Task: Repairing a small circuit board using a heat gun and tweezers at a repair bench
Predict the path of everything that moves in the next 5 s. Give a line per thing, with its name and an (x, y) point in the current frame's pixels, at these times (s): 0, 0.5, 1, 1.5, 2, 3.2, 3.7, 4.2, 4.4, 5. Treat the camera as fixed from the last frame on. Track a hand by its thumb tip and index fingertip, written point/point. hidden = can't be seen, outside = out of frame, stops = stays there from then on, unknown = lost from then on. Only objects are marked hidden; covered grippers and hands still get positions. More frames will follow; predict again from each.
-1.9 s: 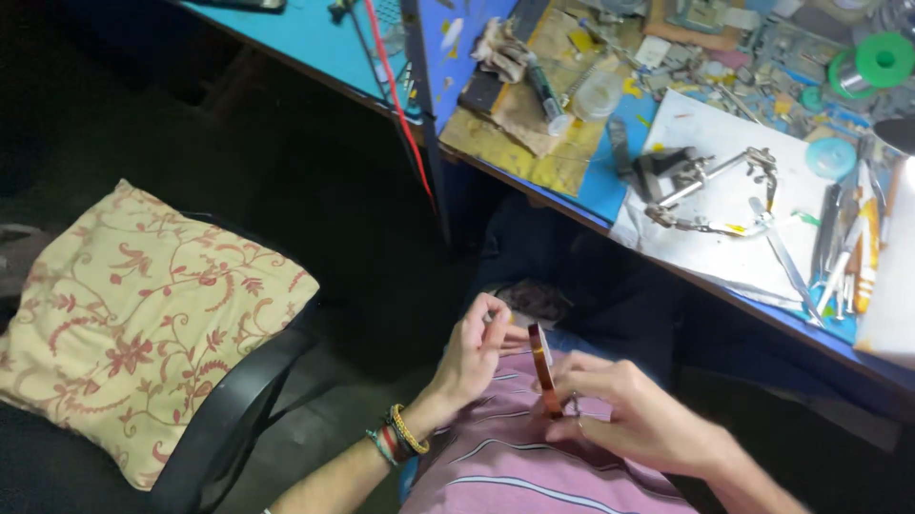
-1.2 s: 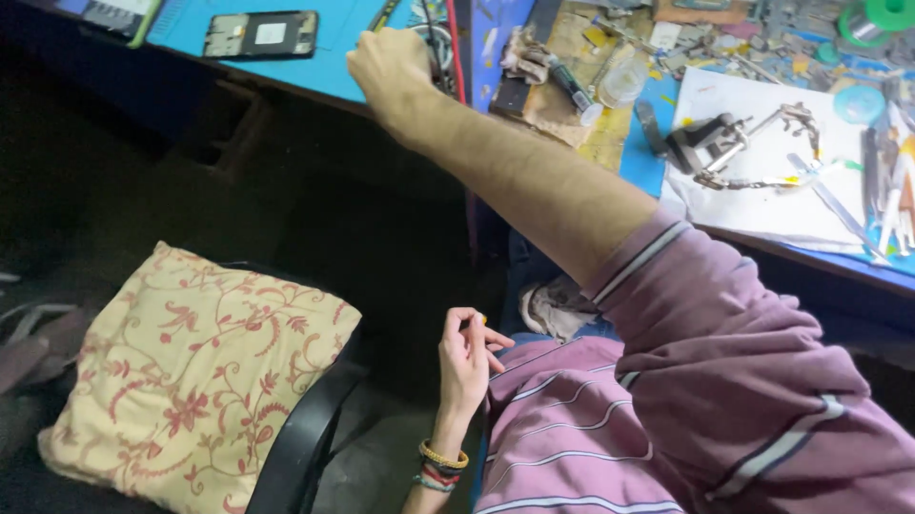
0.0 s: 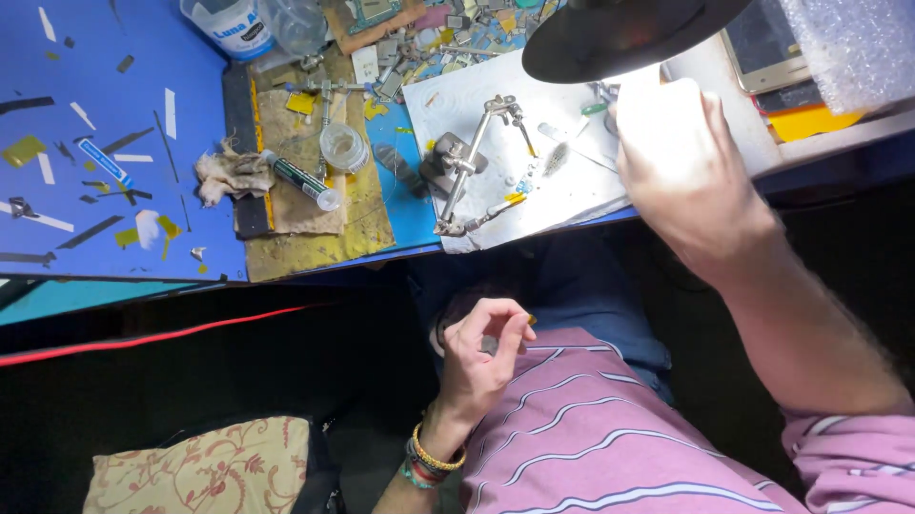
small metal scissors: (606, 94) (574, 111) (582, 107) stops
small piece of yellow tape: (532, 320) (534, 264) (547, 215) (536, 200) (544, 210) (533, 215) (530, 214) (534, 215) (535, 212) (563, 189)
black curved tweezers: hidden hidden hidden hidden hidden hidden hidden hidden (653, 111) (684, 198)
left hand: (525, 316)/(525, 322) (526, 263)/(529, 272) (527, 226)/(548, 221) (528, 243)/(536, 208) (547, 264)/(547, 218) (538, 271)/(537, 221) (538, 272)/(533, 220) (543, 272)/(538, 221) (543, 267)/(538, 216) (568, 249)/(566, 197)
right hand: (627, 140)/(620, 94) (600, 115)/(603, 100) (634, 153)/(643, 121) (643, 136)/(650, 121) (653, 147)/(655, 137) (633, 113)/(654, 109) (653, 105)/(657, 112) (648, 102)/(643, 82) (654, 127)/(677, 125) (631, 189)/(655, 182)

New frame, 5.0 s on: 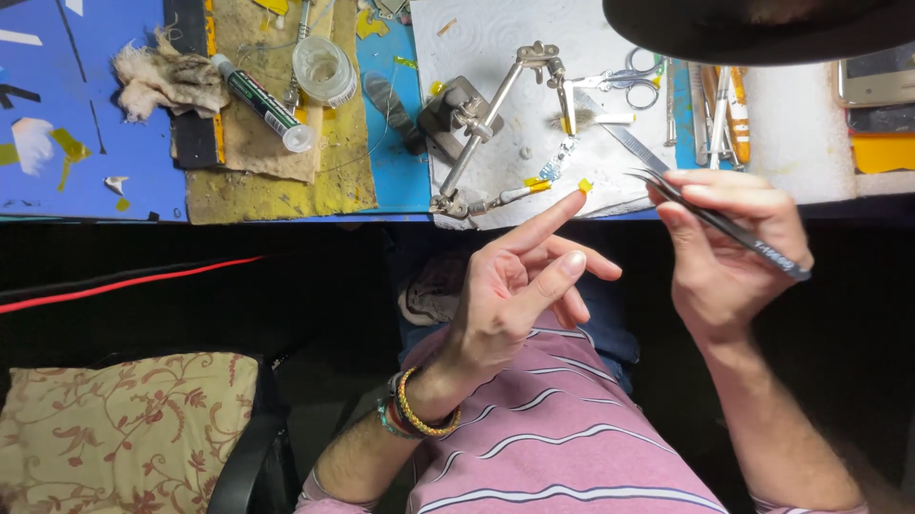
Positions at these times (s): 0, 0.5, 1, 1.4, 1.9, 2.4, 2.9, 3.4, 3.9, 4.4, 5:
small piece of yellow tape: (585, 186) (581, 175) (586, 176) (591, 179) (590, 179) (576, 160) (573, 159) hidden hidden hidden hidden
black curved tweezers: (722, 223) (638, 245) (631, 244) (637, 247) (634, 268) (614, 237) (612, 244) (613, 244) (615, 245) (617, 249) (640, 275)
left hand: (579, 263)/(583, 192) (584, 253)/(579, 180) (590, 256)/(586, 185) (593, 262)/(589, 186) (546, 197)/(554, 171) (558, 174)/(567, 143) (547, 176)/(567, 149) (570, 171)/(578, 153) (563, 164)/(571, 152) (559, 173)/(573, 148) (558, 173)/(569, 153)
right hand: (663, 199)/(692, 196) (615, 224)/(632, 235) (607, 231)/(622, 233) (610, 229)/(625, 236) (607, 232)/(624, 250) (606, 220)/(606, 227) (596, 216)/(601, 226) (598, 213)/(599, 223) (599, 211)/(600, 224) (599, 219)/(605, 229) (630, 201)/(598, 178)

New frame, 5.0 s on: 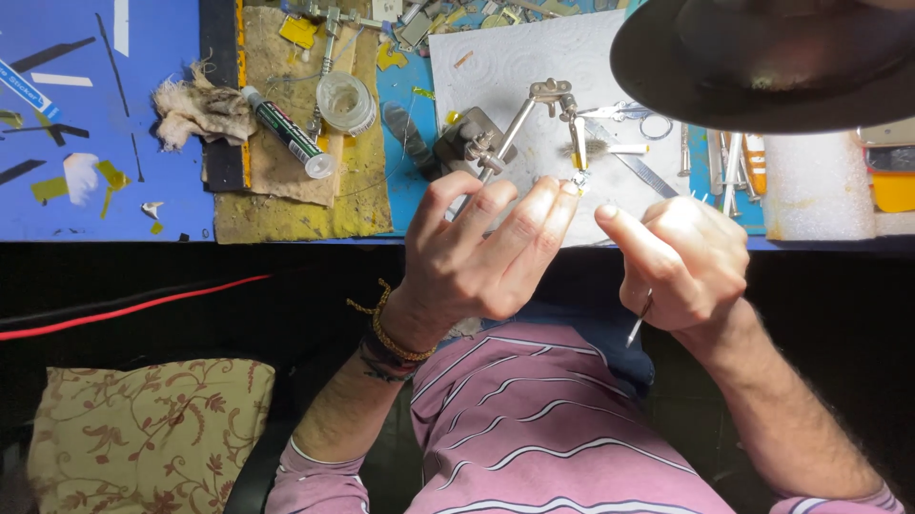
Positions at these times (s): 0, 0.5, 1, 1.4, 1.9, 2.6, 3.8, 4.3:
black curved tweezers: (643, 311) (620, 286) (622, 283) (646, 291) (643, 288) (617, 283) (787, 317) (772, 276)
left hand: (561, 215)/(572, 193) (554, 216)/(563, 194) (551, 224)/(564, 192) (561, 222)/(571, 200) (558, 229)/(573, 197) (549, 234)/(563, 199) (473, 309)/(490, 309) (490, 227)/(452, 167)
right hand: (634, 238)/(603, 214) (609, 211)/(579, 195) (608, 204)/(584, 193) (620, 206)/(596, 206) (611, 200)/(599, 202) (600, 198)/(579, 193) (805, 318)/(754, 252) (704, 227)/(727, 228)

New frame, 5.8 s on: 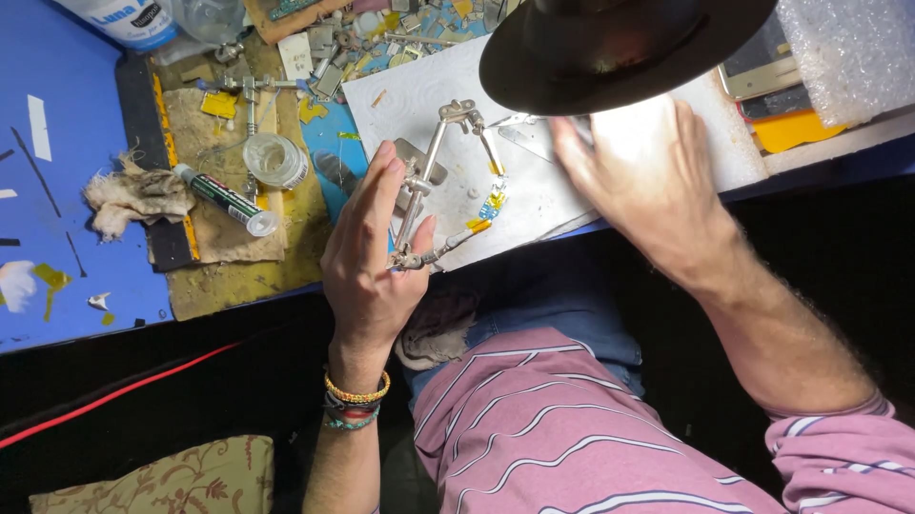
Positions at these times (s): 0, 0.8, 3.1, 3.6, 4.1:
straight silver tweezers: (536, 146) (522, 156) hidden hidden (841, 403)
helping-hands stand with small circuit board: (419, 183) (416, 183) (404, 195) stops
left hand: (429, 210)/(395, 169) (426, 215)/(394, 168) (374, 201)/(386, 163) (381, 201)/(381, 158) (261, 263)/(237, 230)
right hand: (556, 122)/(588, 133) (549, 167)/(568, 151) unknown

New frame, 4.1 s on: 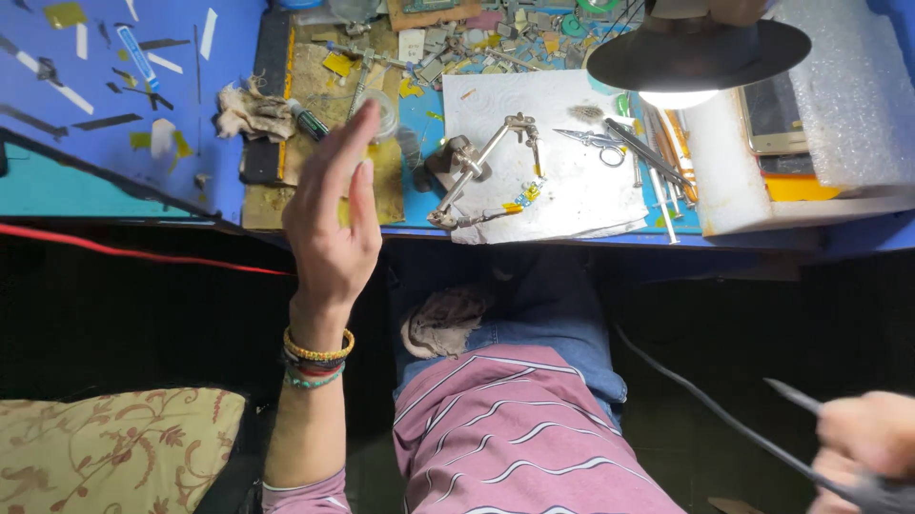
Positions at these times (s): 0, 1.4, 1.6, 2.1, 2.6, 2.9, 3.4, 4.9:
straight silver tweezers: (801, 400) (689, 194) (671, 172) (652, 167) (667, 161) (673, 161) (678, 162) (687, 177)
black heat gun: (884, 500) (412, 162) (416, 134) (401, 174) (452, 118) (462, 112) (453, 133) (436, 121)
left hand: (369, 165)/(372, 125) (442, 183)/(398, 134) (463, 130)/(420, 125) (481, 201)/(450, 116) (509, 127)/(489, 93) (514, 123)/(505, 92) (508, 132)/(514, 101) (514, 127)/(489, 104)
right hand: (790, 440)/(824, 432) (739, 182)/(712, 178) (669, 156)/(691, 158) (693, 146)/(679, 143) (680, 151)/(664, 162) (681, 151)/(660, 162) (681, 153)/(656, 162) (684, 173)/(662, 179)

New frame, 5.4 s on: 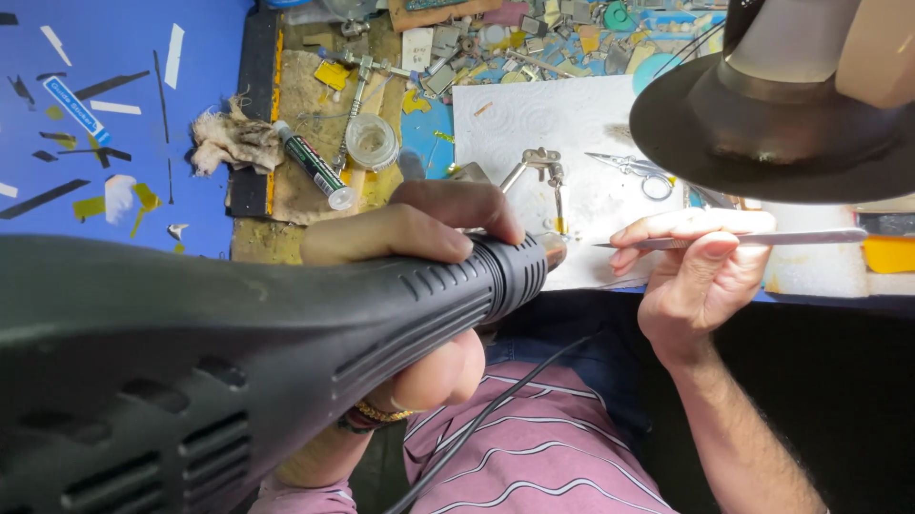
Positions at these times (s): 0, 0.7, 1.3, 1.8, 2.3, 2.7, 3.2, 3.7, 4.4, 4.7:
black heat gun: (336, 336) (351, 337) (346, 307) (350, 317) (369, 313) (370, 304) (366, 306) (394, 298) (377, 311) (371, 305)
left hand: (464, 343)/(448, 248) (483, 308)/(455, 254) (447, 348)/(458, 240) (477, 344)/(455, 248) (447, 309)/(469, 245) (469, 323)/(466, 237) (455, 267)/(473, 238) (486, 291)/(497, 237) (468, 272)/(483, 240) (516, 303)/(477, 241)
right hand: (722, 240)/(667, 240) (723, 238)/(695, 226) (729, 242)/(699, 230) (732, 244)/(714, 239) stops

